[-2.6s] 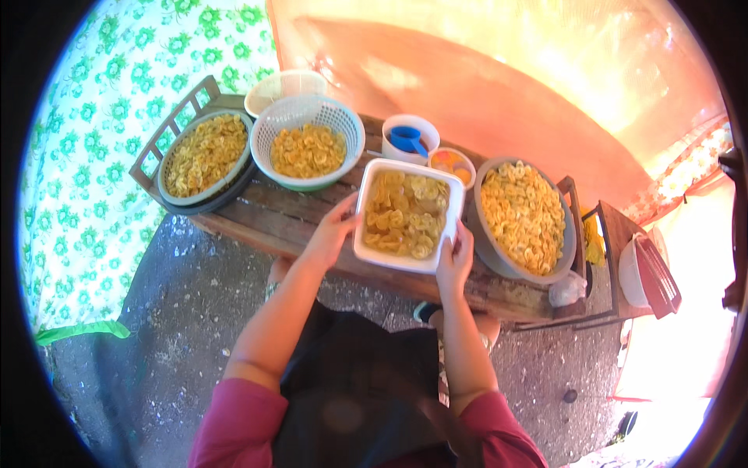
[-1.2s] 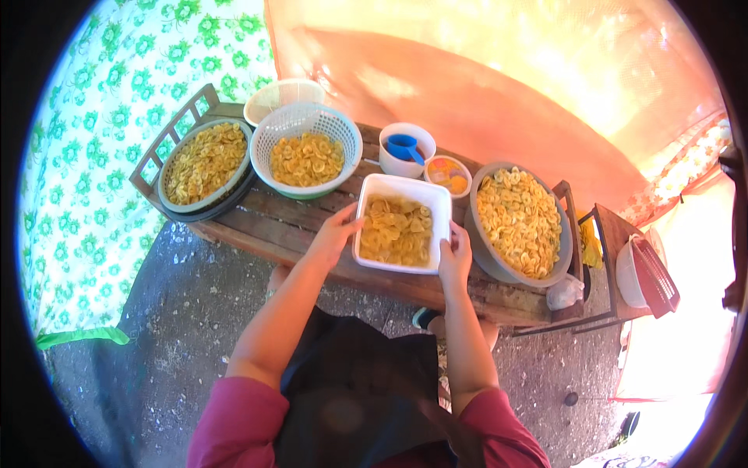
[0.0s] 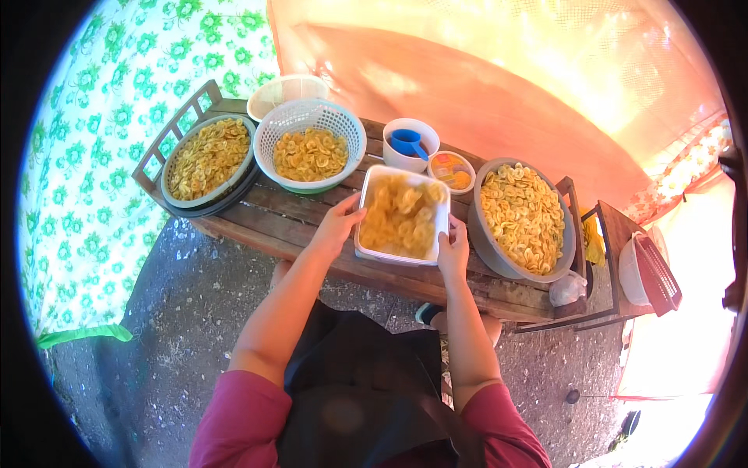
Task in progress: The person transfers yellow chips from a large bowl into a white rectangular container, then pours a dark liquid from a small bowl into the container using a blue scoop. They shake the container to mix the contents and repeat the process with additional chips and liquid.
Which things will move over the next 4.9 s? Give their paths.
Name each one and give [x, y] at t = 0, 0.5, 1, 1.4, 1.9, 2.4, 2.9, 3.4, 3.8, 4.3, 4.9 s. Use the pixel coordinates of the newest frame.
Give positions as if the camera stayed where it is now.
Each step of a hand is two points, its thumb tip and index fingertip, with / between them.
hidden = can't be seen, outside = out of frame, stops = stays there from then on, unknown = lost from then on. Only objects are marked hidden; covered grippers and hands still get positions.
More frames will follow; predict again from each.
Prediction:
white rectangular plastic container: [402, 215] [403, 218] [408, 214] [413, 213] [408, 213] [405, 209] [399, 215] [392, 213] [400, 212] [399, 197] [343, 94]
left hand: [366, 211]/[364, 190] [367, 212]/[366, 193] [365, 213]/[365, 195] [365, 213]/[365, 196] [361, 214]/[360, 196] [361, 207]/[360, 186] [356, 215]/[353, 198] [351, 212]/[351, 194] [352, 212]/[352, 193] [350, 198]/[352, 187] [281, 169]/[271, 167]
right hand: [446, 233]/[452, 218] [442, 236]/[450, 222] [445, 238]/[454, 220] [454, 234]/[464, 217] [450, 233]/[460, 217] [448, 227]/[457, 210] [440, 234]/[447, 218] [435, 231]/[444, 215] [443, 232]/[454, 213] [447, 197]/[448, 176] [318, 81]/[317, 76]

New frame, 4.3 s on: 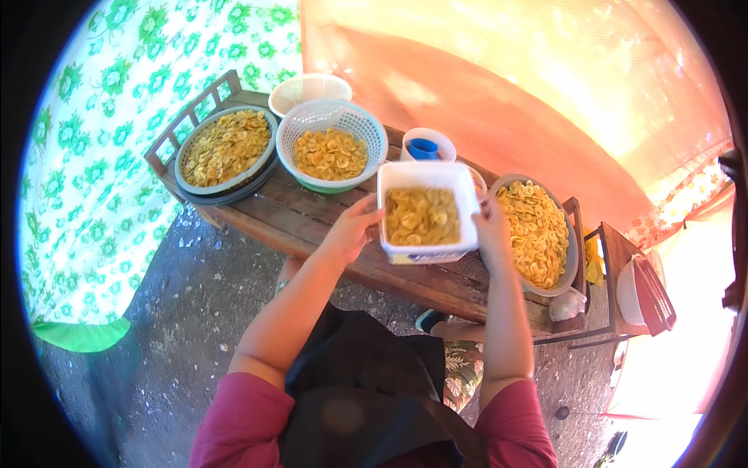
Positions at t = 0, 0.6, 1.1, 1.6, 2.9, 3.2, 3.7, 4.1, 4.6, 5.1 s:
white rectangular plastic container: [428, 212] [382, 105] [356, 74] [367, 106] [394, 140] [414, 212] [429, 211] stops
left hand: [381, 210]/[382, 197] [308, 172]/[296, 168] [306, 172]/[297, 163] [303, 171]/[294, 161] [295, 189]/[292, 184] [302, 195]/[306, 188] [450, 206]/[450, 196] [526, 198]/[515, 183] [535, 218]/[524, 202] [549, 235]/[542, 212]
right hand: [473, 216]/[474, 195] [360, 88]/[359, 83] [333, 104]/[328, 94] [357, 122]/[343, 109] [442, 148]/[437, 119] [455, 233]/[462, 211] [492, 239]/[502, 231] [544, 214]/[554, 213] [534, 235]/[553, 230] [525, 241]/[549, 224]

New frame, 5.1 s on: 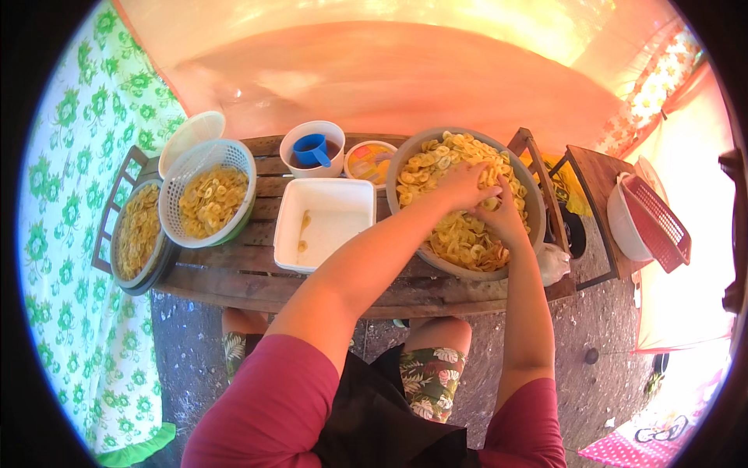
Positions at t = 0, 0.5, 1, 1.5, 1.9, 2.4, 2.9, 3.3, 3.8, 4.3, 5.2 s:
white rectangular plastic container: [325, 225] [325, 225] [325, 225] [325, 225] [283, 259] [280, 250] [311, 225] stops
handful of yellow chips: [490, 187] [501, 168] [448, 128] [334, 238] [287, 269] [290, 262] [315, 236] [317, 233] stops
left hand: [499, 191]/[483, 162] [507, 172]/[494, 149] [455, 134]/[436, 104] [308, 216]/[297, 194] [244, 273]/[237, 253] [244, 272]/[236, 251] [277, 243]/[270, 227] [280, 238]/[270, 224] [280, 235]/[269, 220] [283, 239]/[274, 226] [284, 228]/[274, 215]
right hand: [469, 209]/[498, 175] [483, 192]/[508, 164] [429, 168]/[457, 117] [341, 216]/[351, 197] [382, 167]/[376, 160] [349, 191]/[354, 187] [339, 168]/[344, 163] [407, 188]/[411, 175] [445, 156]/[451, 151] [339, 153]/[343, 152] [352, 147]/[353, 137]

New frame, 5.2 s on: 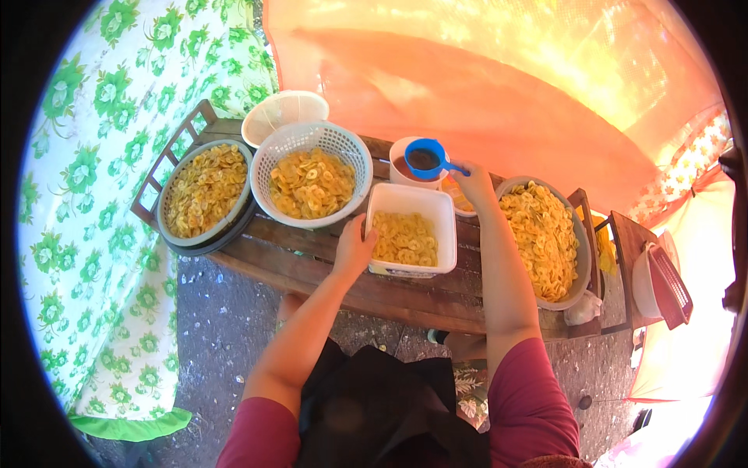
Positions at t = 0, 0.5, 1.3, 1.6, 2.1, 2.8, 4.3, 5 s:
white rectangular plastic container: [410, 230] [410, 228] [414, 236] [423, 247] [428, 246] [433, 250] [430, 242] [424, 249]
blue plastic scoop: [427, 158] [425, 210] [417, 168] stops
handful of yellow chips: [404, 239] [404, 240] [410, 245] [419, 260] [427, 246] [429, 253] [426, 241] [420, 257]
left hand: [373, 229]/[362, 213] [374, 225]/[361, 211] [370, 244]/[368, 231] [381, 255]/[376, 235] [387, 258]/[378, 228] [385, 262]/[377, 233] [381, 263]/[372, 236] [385, 261]/[378, 233]
right hand: [449, 173]/[450, 163] [450, 232]/[446, 221] [457, 254]/[472, 227] [472, 268]/[482, 241] [474, 267]/[484, 242] [475, 274]/[487, 252] [464, 267]/[473, 248] [467, 268]/[475, 252]

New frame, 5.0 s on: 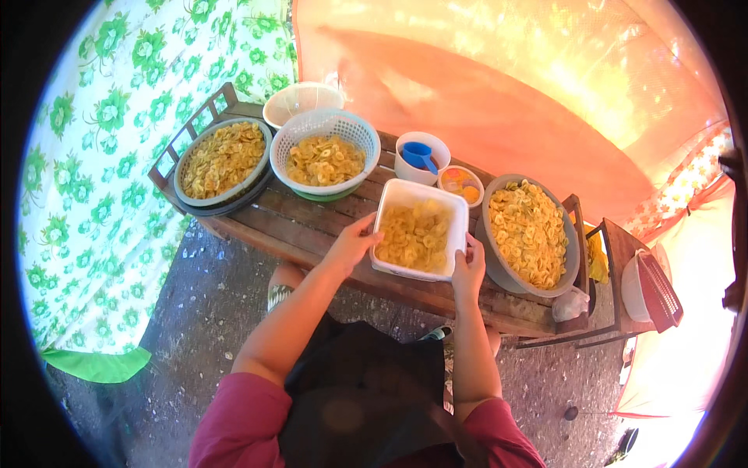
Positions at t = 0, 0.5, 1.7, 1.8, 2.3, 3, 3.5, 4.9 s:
handful of yellow chips: [415, 236] [408, 236] [412, 227] [411, 231] [417, 228] [425, 221] [421, 221] [420, 227]

